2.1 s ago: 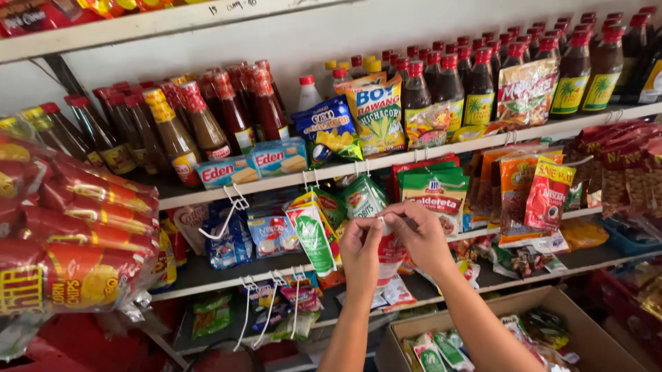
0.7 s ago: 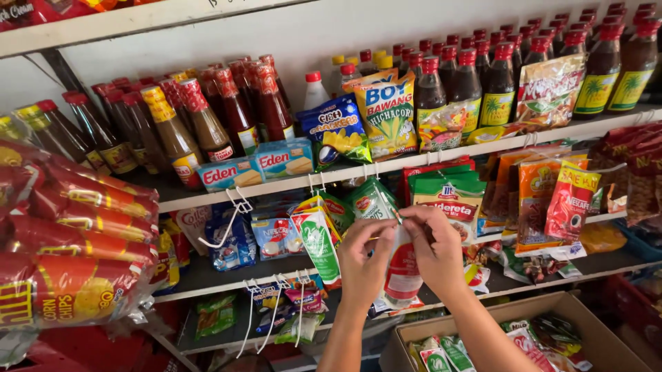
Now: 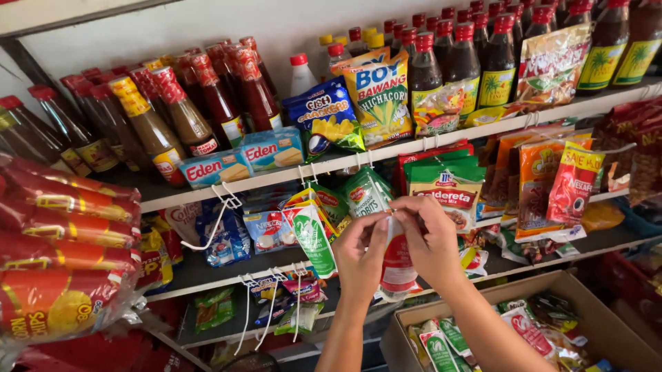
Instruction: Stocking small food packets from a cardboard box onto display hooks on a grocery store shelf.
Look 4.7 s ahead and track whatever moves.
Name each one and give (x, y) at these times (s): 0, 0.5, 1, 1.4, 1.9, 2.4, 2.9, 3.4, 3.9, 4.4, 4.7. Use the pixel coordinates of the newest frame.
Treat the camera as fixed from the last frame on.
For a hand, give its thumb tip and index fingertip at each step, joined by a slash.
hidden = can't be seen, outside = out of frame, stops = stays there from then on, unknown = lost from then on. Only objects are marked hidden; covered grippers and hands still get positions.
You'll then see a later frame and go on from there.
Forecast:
red and white soy sauce pouch: (397, 260) (388, 244) (387, 208) stops
red and white soy sauce pouch: (528, 331) (528, 331) (528, 331) (528, 331) (528, 331) (506, 289) (515, 322) (460, 304) (399, 296) (370, 279) (357, 248)
left hand: (383, 223)/(387, 215) (371, 200)/(370, 196) (357, 263)/(354, 261) (450, 345)/(449, 345) (498, 338)/(493, 333) (485, 351)/(482, 348) (496, 327)/(498, 329) (442, 290)/(430, 277) (379, 263)/(366, 244) (361, 255)/(358, 240) (358, 228)/(357, 222)
right hand: (401, 215)/(397, 205) (384, 196)/(380, 184) (394, 252)/(397, 226) (463, 350)/(458, 332) (516, 330)/(515, 322) (497, 301)/(507, 304) (515, 329)/(517, 333) (453, 266)/(450, 266) (397, 230)/(396, 222) (384, 230)/(380, 220) (374, 215)/(384, 207)

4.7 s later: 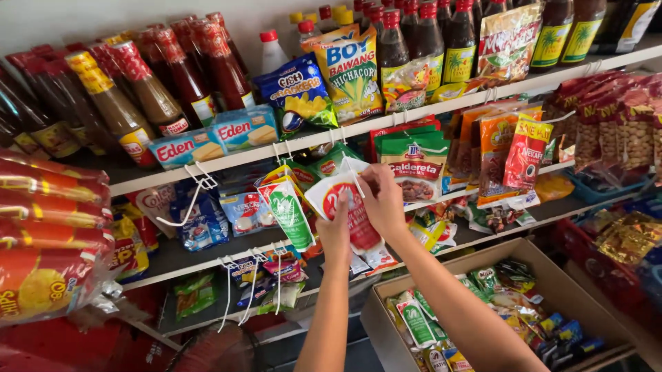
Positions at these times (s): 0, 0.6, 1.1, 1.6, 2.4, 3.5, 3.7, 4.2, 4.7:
red and white soy sauce pouch: (346, 212) (345, 197) (377, 203) stops
large green and white vinegar pouch: (468, 288) (468, 288) (468, 288) (468, 288) (463, 268) (413, 286) (394, 272) (377, 262) (361, 227)
left hand: (344, 196)/(343, 193) (354, 214)/(337, 206) (414, 279)/(411, 270) (468, 323)/(465, 316) (470, 320)/(465, 319) (409, 265)/(397, 253) (386, 250)/(368, 236) (363, 236)/(351, 222) (352, 206)/(345, 201)
right hand: (359, 182)/(367, 175) (360, 199)/(367, 190) (422, 270)/(421, 266) (480, 310)/(480, 306) (470, 278)/(473, 274) (419, 239)/(415, 237) (394, 221)/(395, 217) (378, 207)/(370, 202) (365, 183)/(361, 179)

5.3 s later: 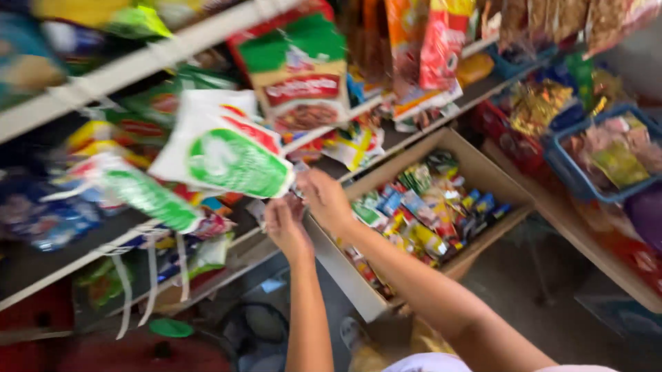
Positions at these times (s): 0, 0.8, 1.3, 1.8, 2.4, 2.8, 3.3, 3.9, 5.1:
small green vinegar pouch with red corner: (352, 222) (352, 222) (372, 221) (410, 255) (316, 287) (181, 295) (165, 264) (165, 264) (176, 223)
left hand: (283, 203)/(282, 197) (349, 230)/(341, 227) (383, 223)/(363, 221) (416, 257)/(405, 247) (283, 266)/(276, 249) (114, 271)/(127, 249) (104, 244)/(122, 227) (89, 240)/(125, 240) (329, 261)/(337, 261)
right hand: (304, 185)/(299, 180) (391, 213)/(388, 215) (390, 218)/(386, 218) (400, 229)/(398, 232) (300, 255)/(294, 248) (117, 234)/(118, 217) (122, 209)/(115, 207) (134, 197)/(136, 199) (347, 281)/(342, 269)

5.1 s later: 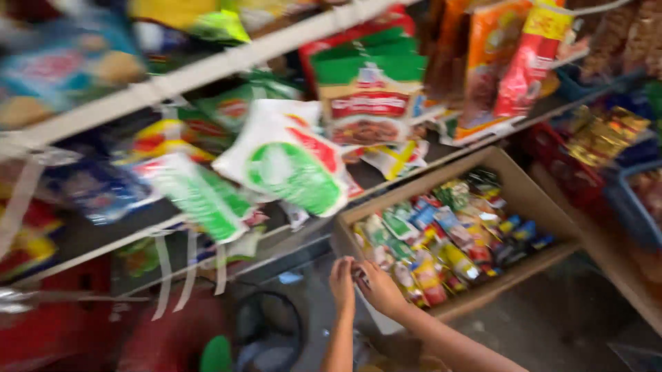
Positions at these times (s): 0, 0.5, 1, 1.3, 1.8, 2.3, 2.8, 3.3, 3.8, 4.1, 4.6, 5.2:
small green vinegar pouch with red corner: (398, 224) (398, 224) (389, 206) (392, 235) (431, 243) (400, 276) (176, 357) (139, 329) (170, 243) (191, 217) (208, 227) (208, 227)
left hand: (343, 258)/(351, 260) (407, 249)/(409, 252) (391, 244)/(388, 241) (387, 252)/(394, 250) (441, 256)/(432, 245) (379, 244)/(375, 231) (146, 252)/(158, 235) (131, 222)/(134, 208) (184, 183)/(198, 189) (219, 208)/(223, 204) (352, 267)/(353, 263) (410, 229)/(393, 215)
right hand: (358, 281)/(355, 268) (414, 258)/(413, 254) (399, 221)/(394, 213) (409, 257)/(404, 250) (446, 236)/(443, 221) (389, 219)/(386, 216) (164, 230)/(165, 224) (157, 200)/(158, 197) (211, 208)/(207, 187) (238, 229)/(245, 209) (358, 267)/(357, 263) (428, 245)/(425, 250)

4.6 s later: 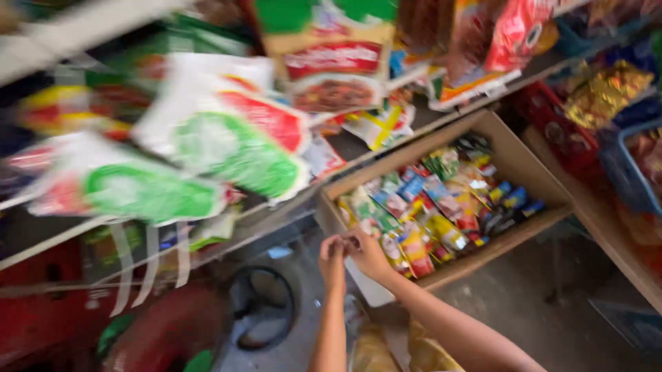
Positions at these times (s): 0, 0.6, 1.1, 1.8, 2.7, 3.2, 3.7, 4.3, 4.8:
small green vinegar pouch with red corner: (387, 164) (387, 164) (411, 188) (415, 241) (259, 287) (81, 293) (94, 255) (119, 214) (141, 199)
left hand: (338, 240)/(339, 236) (398, 198)/(381, 185) (412, 209)/(409, 204) (423, 246)/(420, 240) (238, 268)/(245, 257) (2, 252)/(27, 216) (14, 222)/(35, 191) (133, 224)/(131, 202) (333, 243)/(334, 237)
right hand: (343, 239)/(342, 236) (418, 213)/(415, 218) (419, 201)/(415, 202) (417, 231)/(415, 232) (265, 250)/(264, 248) (29, 229)/(18, 215) (87, 182)/(101, 183) (212, 234)/(210, 220) (344, 254)/(346, 259)

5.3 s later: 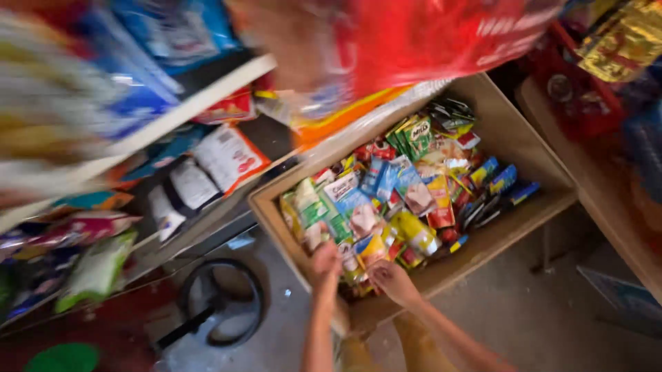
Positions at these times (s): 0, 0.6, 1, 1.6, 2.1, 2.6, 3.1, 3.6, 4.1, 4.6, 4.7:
green Del Monte tomato sauce pouch: (337, 225) (329, 208) (385, 275) outside outside outside hidden hidden outside outside outside
left hand: (339, 252)/(336, 241) (334, 208)/(321, 196) (378, 285)/(375, 268) outside/(156, 365) outside unknown
right hand: (370, 273)/(368, 274) (381, 247)/(378, 245) (398, 249)/(391, 251) (227, 353)/(208, 339) outside outside unknown

